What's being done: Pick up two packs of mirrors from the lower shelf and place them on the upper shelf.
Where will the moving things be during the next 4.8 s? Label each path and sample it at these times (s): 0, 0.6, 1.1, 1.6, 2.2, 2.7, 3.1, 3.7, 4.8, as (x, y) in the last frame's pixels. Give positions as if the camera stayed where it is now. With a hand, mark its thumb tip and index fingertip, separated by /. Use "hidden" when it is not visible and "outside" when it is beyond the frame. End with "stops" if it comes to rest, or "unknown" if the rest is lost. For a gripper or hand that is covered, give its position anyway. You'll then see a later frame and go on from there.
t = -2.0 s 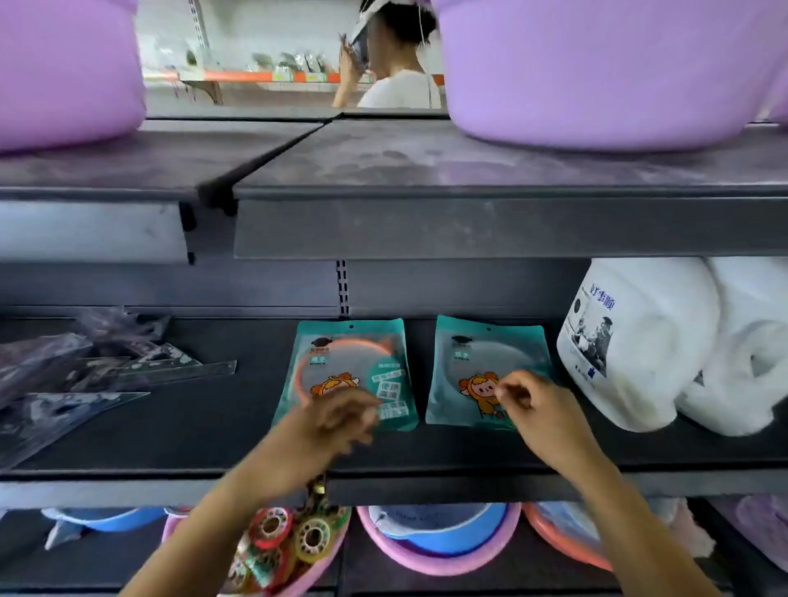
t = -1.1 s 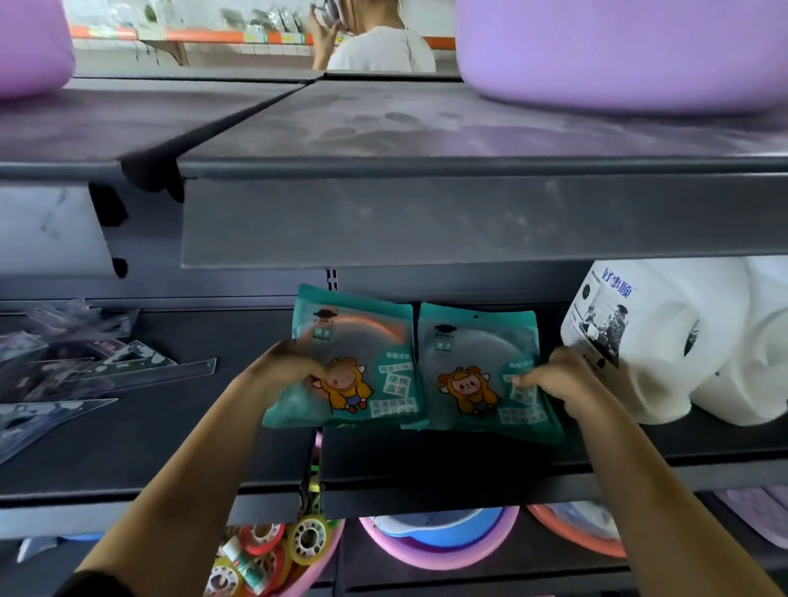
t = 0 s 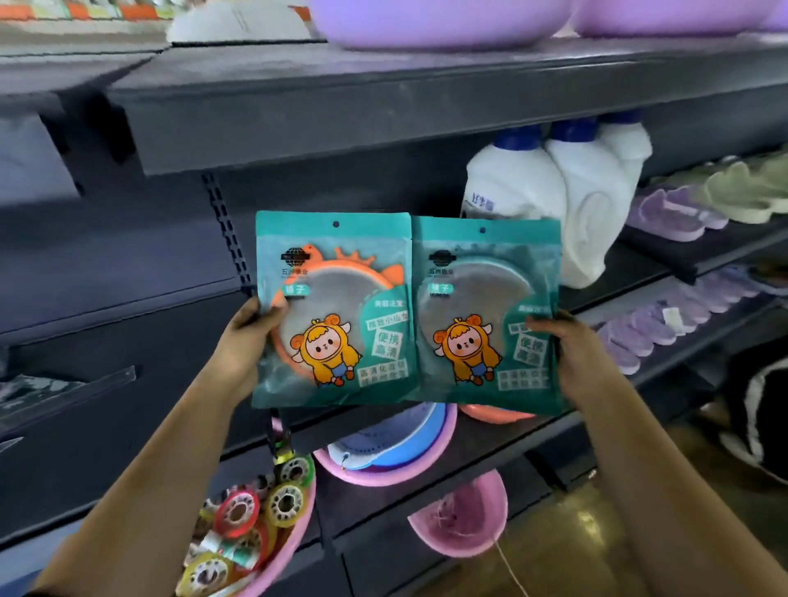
teal pack with orange-rimmed mirror: (335, 310) (545, 449) outside hidden hidden hidden hidden hidden hidden
teal pack with blue-rimmed mirror: (486, 314) outside hidden hidden hidden hidden hidden hidden hidden
left hand: (287, 300)/(289, 295) (493, 398)/(497, 396) outside outside unknown
right hand: (522, 325)/(512, 311) outside unknown

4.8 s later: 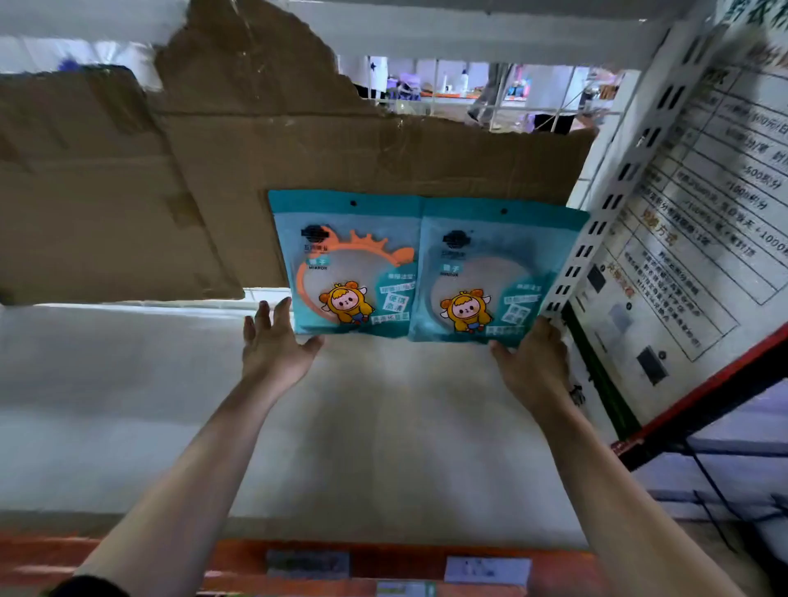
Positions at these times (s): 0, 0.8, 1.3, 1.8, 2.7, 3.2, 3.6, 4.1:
left hand: (320, 330)/(282, 293) (56, 491)/(48, 467) outside outside outside outside outside outside
right hand: (491, 341)/(535, 318) (247, 412)/(258, 400) outside outside outside outside outside outside

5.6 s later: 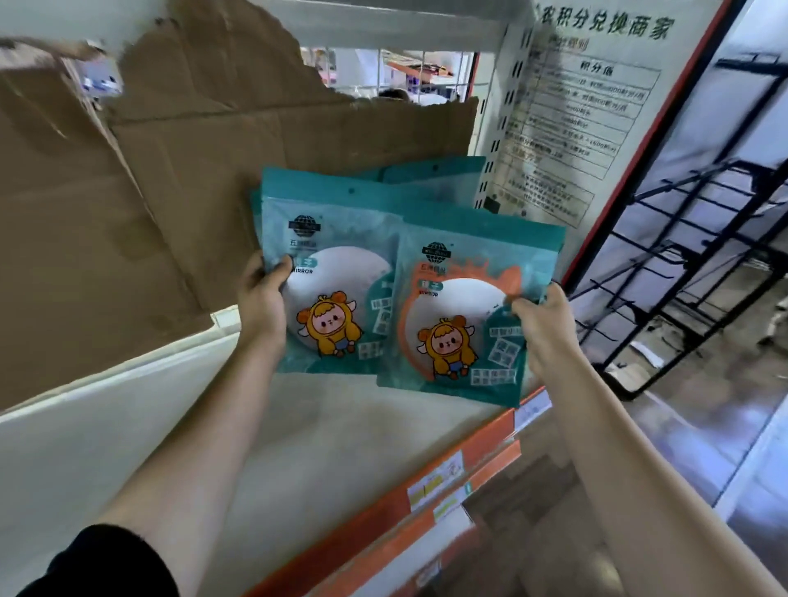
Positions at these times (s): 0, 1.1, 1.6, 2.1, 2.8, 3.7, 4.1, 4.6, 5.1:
teal pack with blue-rimmed mirror: (332, 273) (320, 262) (303, 257) (298, 254) (319, 223) stops
teal pack with orange-rimmed mirror: (468, 305) (417, 241) (407, 236) (407, 232) (420, 205) stops
left hand: (290, 259)/(292, 250) (324, 258)/(292, 266) (306, 254)/(272, 273) (314, 288)/(274, 287) (329, 354)/(280, 331) unknown
right hand: (508, 300)/(517, 288) (451, 207)/(462, 202) (442, 236)/(460, 207) (428, 251)/(461, 214) (390, 331)/(393, 282) outside outside outside outside

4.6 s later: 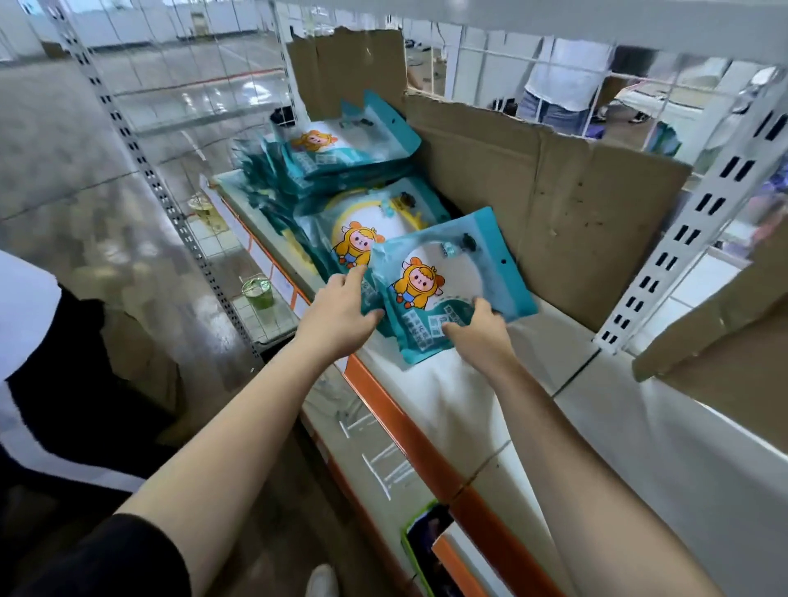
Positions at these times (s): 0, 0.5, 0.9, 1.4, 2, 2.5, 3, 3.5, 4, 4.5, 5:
teal pack with yellow-rimmed mirror: (373, 228) (373, 228) (374, 225) (378, 223) (390, 229) (532, 307) outside outside outside outside outside
teal pack with blue-rimmed mirror: (446, 283) (446, 275) (415, 261) (420, 254) (445, 287) (643, 456) hidden hidden hidden hidden hidden
left hand: (382, 306)/(363, 259) (393, 232)/(390, 205) (379, 228)/(369, 187) (372, 192)/(375, 198) (367, 183)/(374, 182) (502, 259)/(511, 253) outside outside unknown
right hand: (448, 326)/(470, 305) (479, 280)/(506, 293) (458, 282)/(464, 284) (450, 298)/(459, 294) (488, 332)/(497, 316) (720, 520)/(754, 505) unknown

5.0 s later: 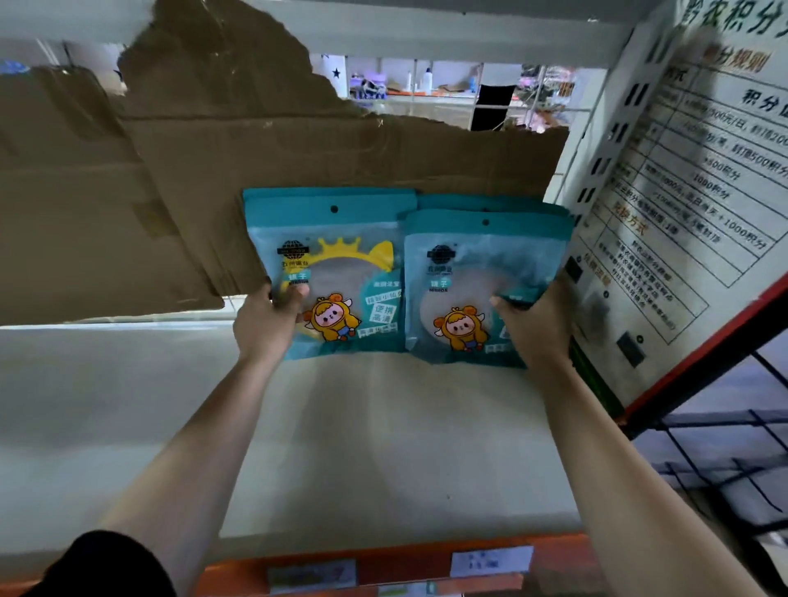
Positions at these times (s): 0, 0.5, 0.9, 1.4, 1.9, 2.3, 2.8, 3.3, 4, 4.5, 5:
teal pack with yellow-rimmed mirror: (332, 275) (337, 272) (348, 266) (390, 249) stops
teal pack with blue-rimmed mirror: (480, 287) (479, 273) (490, 268) (513, 258) stops
left hand: (305, 278)/(293, 295) (314, 284)/(264, 272) (314, 284)/(271, 262) (264, 359)/(222, 312) outside outside outside outside outside outside outside
right hand: (490, 295)/(532, 278) (472, 302)/(555, 263) (462, 321)/(535, 285) (371, 365)/(382, 337) (112, 486)/(136, 422) outside outside outside outside outside outside

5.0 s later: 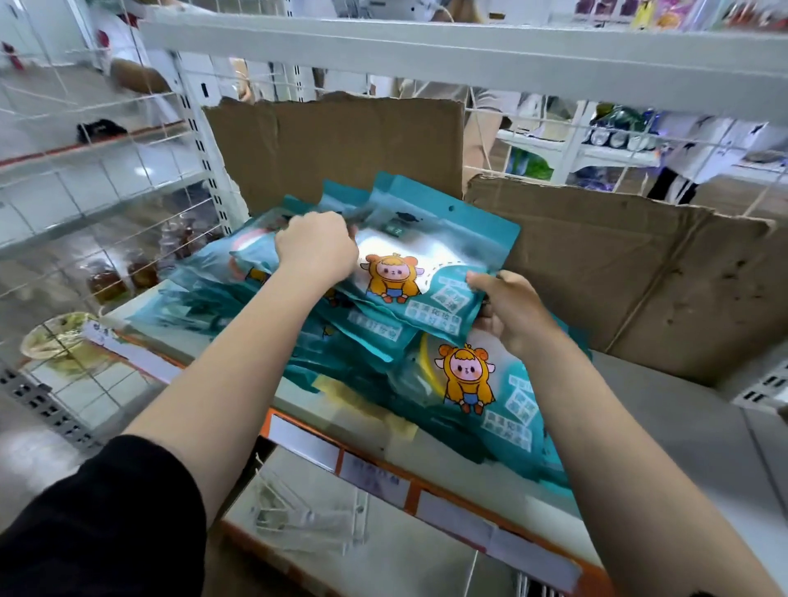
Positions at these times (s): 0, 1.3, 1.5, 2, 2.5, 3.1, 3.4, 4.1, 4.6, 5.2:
teal pack with dark-grey-rimmed mirror: (357, 302) (366, 237) (361, 257) (467, 384) (617, 580) outside outside outside outside outside
teal pack with blue-rimmed mirror: (421, 256) (452, 260) (463, 282) (574, 359) (731, 501) outside outside hidden hidden outside
left hand: (342, 228)/(327, 237) (339, 261)/(336, 238) (329, 296)/(334, 273) (423, 405)/(439, 401) outside outside outside unknown
right hand: (464, 279)/(463, 281) (496, 296)/(500, 284) (516, 314)/(520, 307) (670, 399)/(683, 387) outside outside unknown

